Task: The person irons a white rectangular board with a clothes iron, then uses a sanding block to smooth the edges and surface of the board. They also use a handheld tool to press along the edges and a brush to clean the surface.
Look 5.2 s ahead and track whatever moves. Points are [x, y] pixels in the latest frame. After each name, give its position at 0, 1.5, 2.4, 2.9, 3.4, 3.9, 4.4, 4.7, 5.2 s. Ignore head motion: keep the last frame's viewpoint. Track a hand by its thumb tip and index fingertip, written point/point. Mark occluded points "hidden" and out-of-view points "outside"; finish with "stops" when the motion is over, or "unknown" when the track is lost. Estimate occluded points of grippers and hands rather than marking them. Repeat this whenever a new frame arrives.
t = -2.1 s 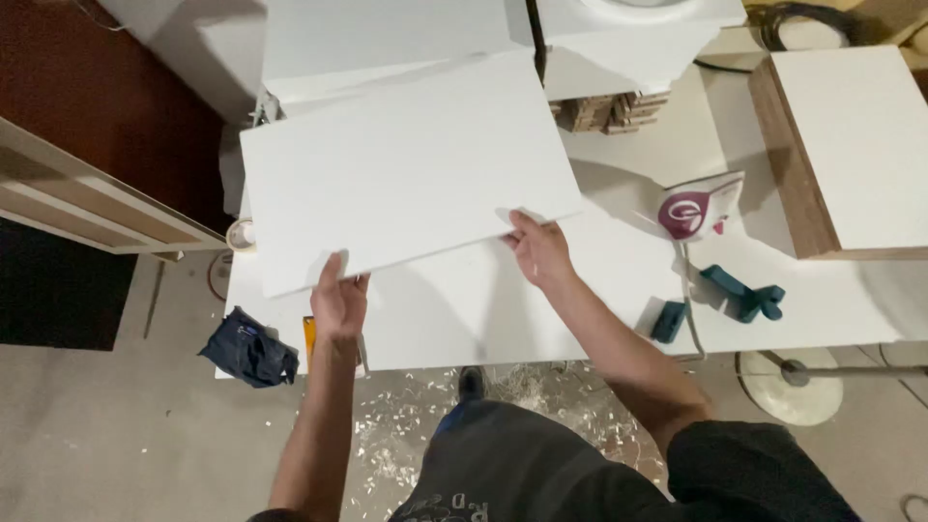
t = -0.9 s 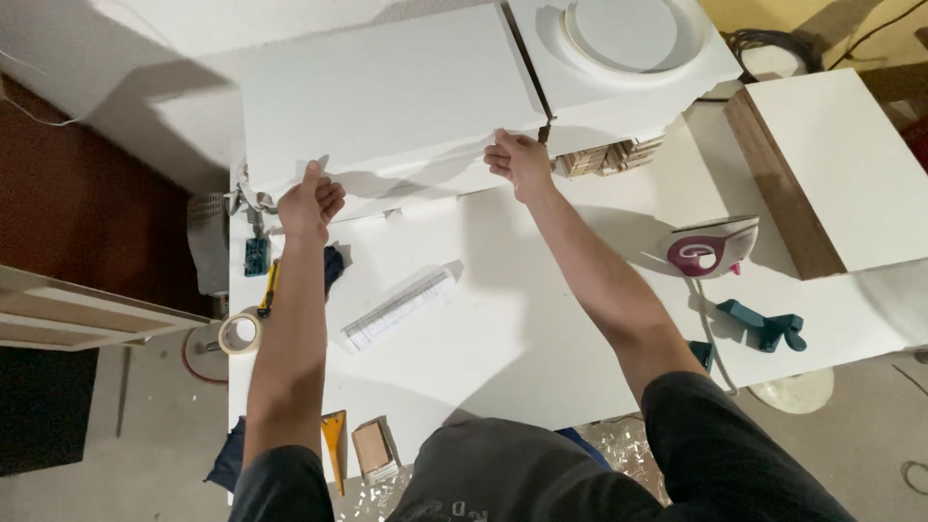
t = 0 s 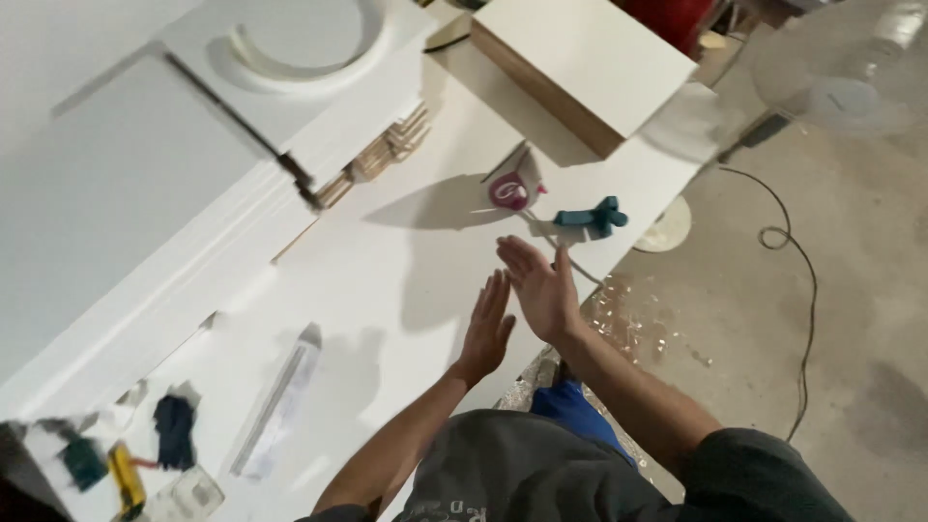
white laminated chipboard panel: [583, 51] [665, 131] [487, 215] [391, 320] [396, 322] [395, 324] [389, 331] stops
white edge banding strip: hidden hidden hidden hidden hidden hidden hidden [358, 62] [351, 190]
left hand: [516, 315]/[508, 276] [618, 130]/[597, 140] [412, 360]/[373, 355] [324, 446]/[311, 465] [330, 441]/[322, 461] [331, 446]/[303, 452] [329, 449]/[308, 456] [345, 462]/[308, 474] [399, 426]/[387, 420]
right hand: [567, 244]/[509, 235] [760, 155]/[748, 189] [598, 164]/[594, 133] [471, 245]/[468, 223] [464, 249]/[455, 223] [466, 251]/[454, 211] [371, 76]/[368, 78] [352, 53]/[356, 52] [364, 130]/[355, 154]

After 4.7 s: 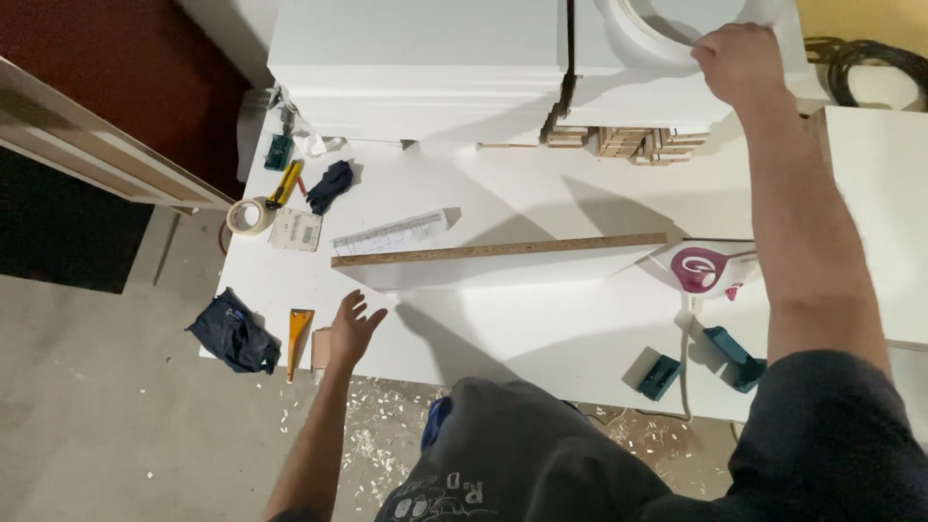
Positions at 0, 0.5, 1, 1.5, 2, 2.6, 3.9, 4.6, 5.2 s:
white edge banding strip: [693, 58] [597, 140] [512, 300] [506, 250] [493, 251] [494, 254] [479, 254] [502, 250] [499, 255]
folded printed paper: [392, 233] [392, 233] [392, 233] [392, 233] [392, 233] [392, 233] [409, 178] [543, 242] [544, 254]
left hand: [384, 311]/[358, 293] [446, 324]/[444, 312] [408, 325]/[414, 318] [349, 270]/[348, 263] [338, 262]/[336, 253] [336, 263]/[332, 261] [371, 202]/[385, 173] [494, 259]/[516, 236] [506, 266]/[518, 255]
right hand: [697, 47]/[699, 49] [655, 105]/[627, 117] [622, 287]/[608, 281] [662, 235]/[660, 227] [661, 235]/[659, 228] [661, 239]/[657, 234] [655, 233]/[655, 239] stops

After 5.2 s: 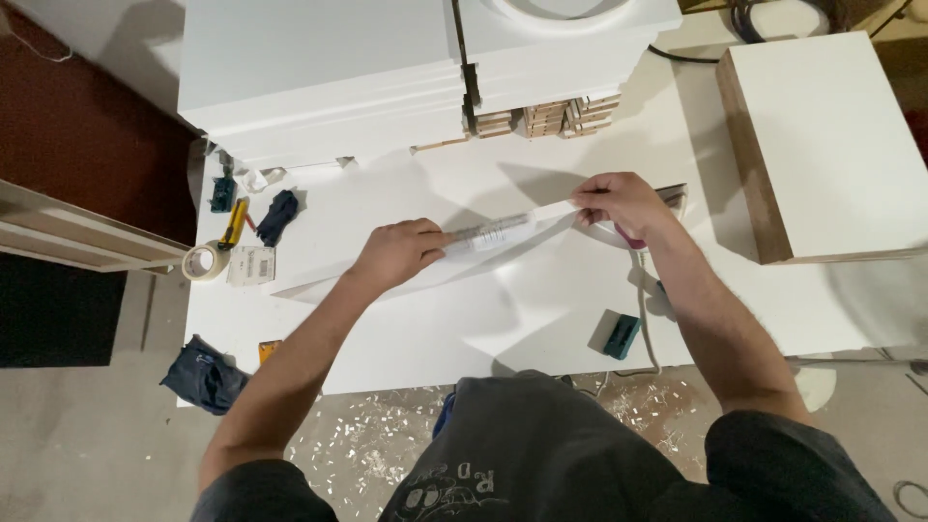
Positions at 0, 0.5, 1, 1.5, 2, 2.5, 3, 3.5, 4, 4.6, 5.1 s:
white edge banding strip: [432, 244] [417, 248] stops
folded printed paper: [478, 235] [522, 224] [515, 224] [512, 229] [529, 211] [535, 210] [533, 212] [523, 216] [467, 234] [455, 243] [455, 243]
purple and white clothes iron: [638, 226] [638, 226] [638, 226] [638, 226] [643, 214] [638, 199] [630, 181] [612, 191] [565, 203] [493, 225] [585, 198]
left hand: [440, 253]/[451, 241] [489, 236]/[497, 228] [484, 237]/[492, 230] [444, 245]/[452, 242] [478, 229]/[480, 229] [483, 228]/[484, 229] [485, 228]/[486, 230] [486, 234]/[489, 231] [422, 251]/[425, 245] [396, 259]/[399, 252] [392, 256]/[395, 253]
right hand: [577, 201]/[577, 195] [589, 194]/[590, 187] [571, 210]/[571, 204] [573, 216]/[572, 205] [641, 207]/[630, 201] [639, 227]/[652, 222] [623, 159]/[659, 154] [577, 178]/[613, 162] [518, 186]/[555, 178] [425, 216]/[466, 201] [539, 184]/[577, 168]

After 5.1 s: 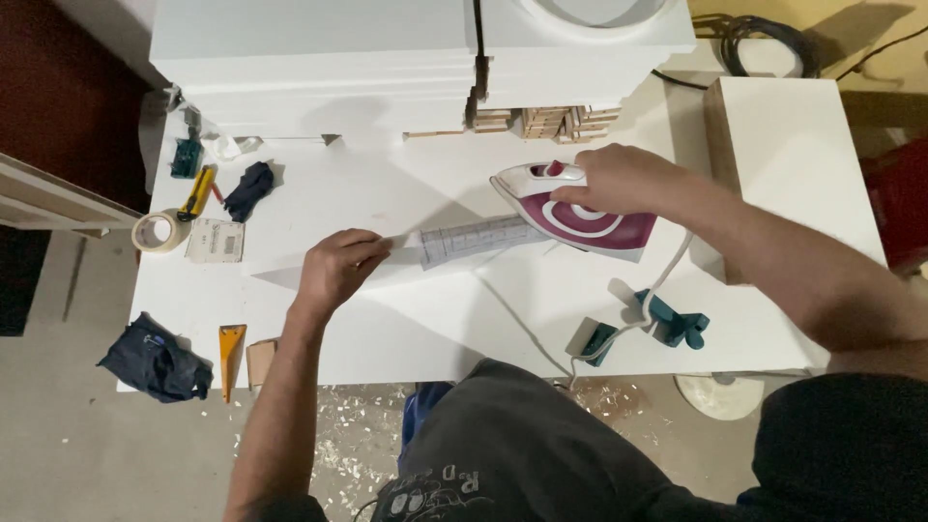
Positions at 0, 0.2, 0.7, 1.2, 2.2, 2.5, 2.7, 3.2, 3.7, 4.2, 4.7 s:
folded printed paper: [486, 238] [486, 238] [486, 238] [486, 238] [486, 238] [486, 238] [486, 238] [486, 238] [455, 250] [360, 267] [278, 277]
purple and white clothes iron: [579, 210] [621, 205] [556, 215] [473, 230] [594, 208] [527, 219] [486, 228] [549, 216] [531, 223] [447, 236] [380, 246]
left hand: [385, 252]/[389, 249] [383, 253]/[389, 249] [386, 253]/[390, 249] [386, 256]/[390, 250] [383, 253]/[387, 249] [383, 255]/[388, 249] [383, 254]/[388, 249] [382, 254]/[386, 248] [434, 256]/[430, 263] [369, 266]/[365, 273] [308, 277]/[306, 284]
right hand: [553, 197]/[588, 184] [595, 190]/[632, 180] [527, 207]/[564, 191] [439, 216]/[475, 204] [567, 196]/[605, 190] [497, 202]/[533, 195] [454, 212]/[489, 201] [519, 201]/[555, 190] [502, 206]/[537, 199] [412, 217]/[457, 215] [337, 228]/[384, 224]

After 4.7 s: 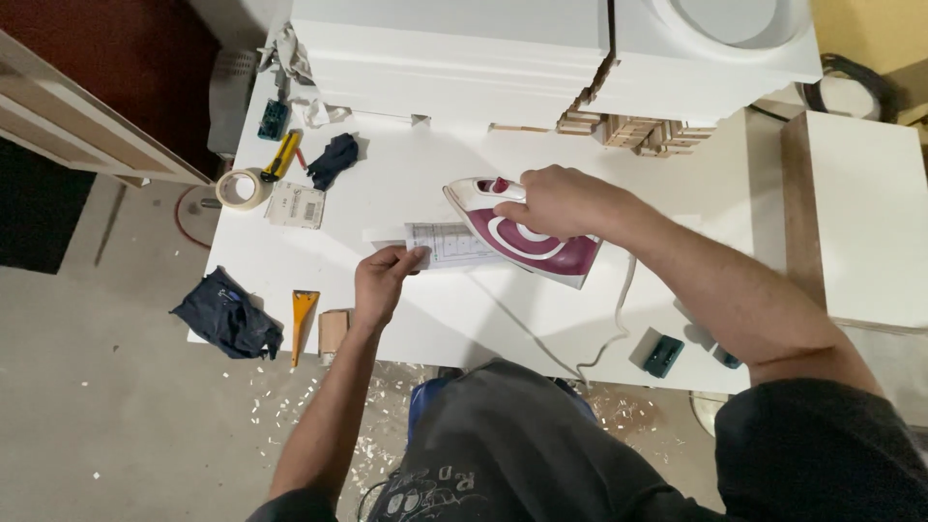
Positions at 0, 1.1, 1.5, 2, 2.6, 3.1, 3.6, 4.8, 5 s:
folded printed paper: [457, 245] [378, 258] [371, 263] [401, 246] [377, 257] [386, 248] [383, 250] [416, 255] [449, 251]
purple and white clothes iron: [528, 229] [424, 235] [400, 235] [462, 231] [415, 231] [445, 232] [434, 230] [463, 234] [509, 233]
left hand: [426, 251]/[421, 257] [365, 252]/[366, 251] [374, 261]/[376, 254] [373, 262]/[372, 248] [372, 262]/[374, 249] [371, 263]/[373, 250] [373, 263]/[374, 251] [404, 250]/[405, 253] [437, 250]/[437, 253]
right hand: [502, 206]/[535, 208] [393, 215]/[429, 211] [367, 215]/[406, 212] [434, 214]/[476, 211] [382, 210]/[420, 208] [417, 212]/[454, 210] [403, 215]/[442, 205] [434, 213]/[471, 210] [482, 214]/[515, 211]

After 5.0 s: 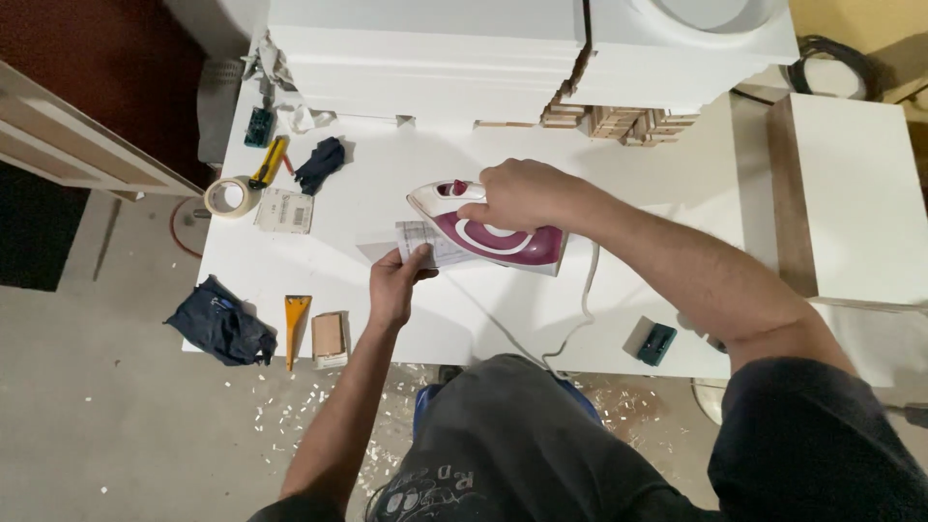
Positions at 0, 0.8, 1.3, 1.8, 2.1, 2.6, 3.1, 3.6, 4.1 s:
folded printed paper: [435, 246] [569, 234] [579, 228] [540, 235] [468, 242] [390, 249] [370, 262] [385, 252] [286, 231]
purple and white clothes iron: [492, 226] [683, 211] [745, 207] [638, 213] [547, 222] [437, 229] [381, 235] [419, 231] [740, 225]
left hand: [424, 248]/[425, 250] [554, 231]/[548, 239] [550, 232]/[543, 236] [523, 235]/[521, 239] [446, 244]/[445, 247] [363, 253]/[361, 259] [344, 267]/[359, 264] [360, 258]/[362, 264] [233, 276]/[233, 284]
right hand: [463, 208]/[498, 203] [660, 190]/[680, 188] [726, 185]/[745, 189] [613, 195]/[635, 194] [520, 202]/[549, 199] [409, 210]/[442, 207] [346, 219]/[386, 212] [386, 216]/[425, 211] [738, 228]/[778, 228]

